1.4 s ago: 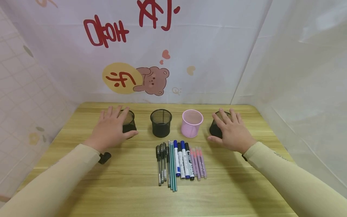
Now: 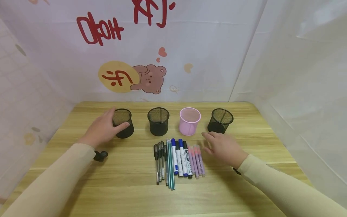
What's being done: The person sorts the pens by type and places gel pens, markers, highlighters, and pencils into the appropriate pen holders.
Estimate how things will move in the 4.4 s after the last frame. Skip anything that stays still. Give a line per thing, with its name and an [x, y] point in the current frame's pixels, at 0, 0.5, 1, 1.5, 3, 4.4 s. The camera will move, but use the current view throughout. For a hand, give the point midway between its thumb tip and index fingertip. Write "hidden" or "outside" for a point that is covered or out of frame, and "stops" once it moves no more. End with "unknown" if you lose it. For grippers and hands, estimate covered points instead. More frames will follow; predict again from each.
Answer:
pink and purple highlighter: [201, 160] [201, 160] [201, 160] [201, 160] [203, 160] [186, 138]
right hand: [204, 142] [200, 151] [198, 153] [199, 153] [201, 154] [189, 130]

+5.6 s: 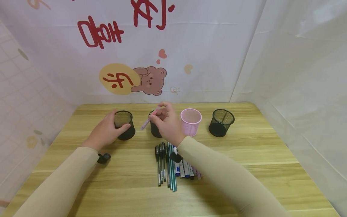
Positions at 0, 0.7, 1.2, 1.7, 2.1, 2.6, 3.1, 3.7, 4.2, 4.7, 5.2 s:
pink and purple highlighter: [151, 118] [135, 115] [135, 113] [132, 118] [130, 120] [127, 124] stops
pink and purple highlighter: [202, 176] [202, 176] [202, 176] [202, 176] [202, 176] [202, 176] [202, 176] [202, 176] [202, 161] [203, 160] [201, 153]
right hand: [153, 111] [137, 108] [137, 108] [134, 114] [132, 117] [136, 117] [169, 132] [196, 152] [197, 154] [198, 153] [198, 143]

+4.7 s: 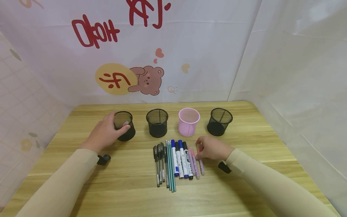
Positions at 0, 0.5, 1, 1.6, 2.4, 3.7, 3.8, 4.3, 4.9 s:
pink and purple highlighter: [201, 160] [199, 153] [191, 146] [177, 142] [159, 136] [139, 116] [137, 115] [131, 117] [130, 115]
right hand: [197, 153] [196, 143] [190, 138] [177, 135] [158, 133] [138, 114] [137, 113] [133, 115] [129, 115]

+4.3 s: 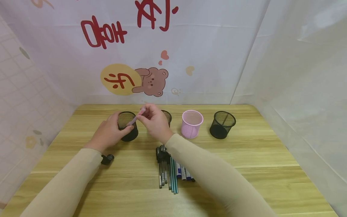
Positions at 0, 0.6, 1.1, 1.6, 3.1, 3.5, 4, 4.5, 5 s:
pink and purple highlighter: [136, 118] [135, 115] [134, 119] [132, 122] stops
right hand: [138, 115] [135, 116] [134, 119] [133, 120] [181, 142] [194, 152] [196, 158] stops

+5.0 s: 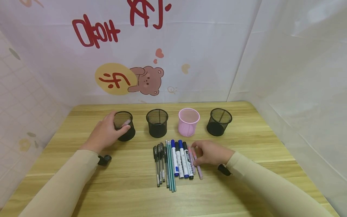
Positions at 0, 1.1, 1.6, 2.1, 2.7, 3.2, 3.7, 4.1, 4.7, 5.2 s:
pink and purple highlighter: [197, 163] [200, 159] [197, 150] [191, 145] [180, 137] [168, 135] [158, 130] [152, 124] [143, 117] [135, 117]
right hand: [193, 158] [194, 150] [193, 143] [188, 140] [177, 135] [167, 131] [157, 128] [150, 123] [142, 115] [136, 115]

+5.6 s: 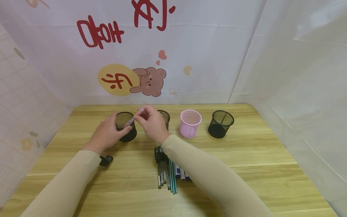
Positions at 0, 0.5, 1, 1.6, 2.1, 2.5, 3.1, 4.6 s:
pink and purple highlighter: [136, 117] [135, 117] [131, 121] [129, 123] stops
right hand: [135, 117] [135, 116] [131, 122] [133, 120] [151, 126] [171, 137] [191, 150] [192, 157]

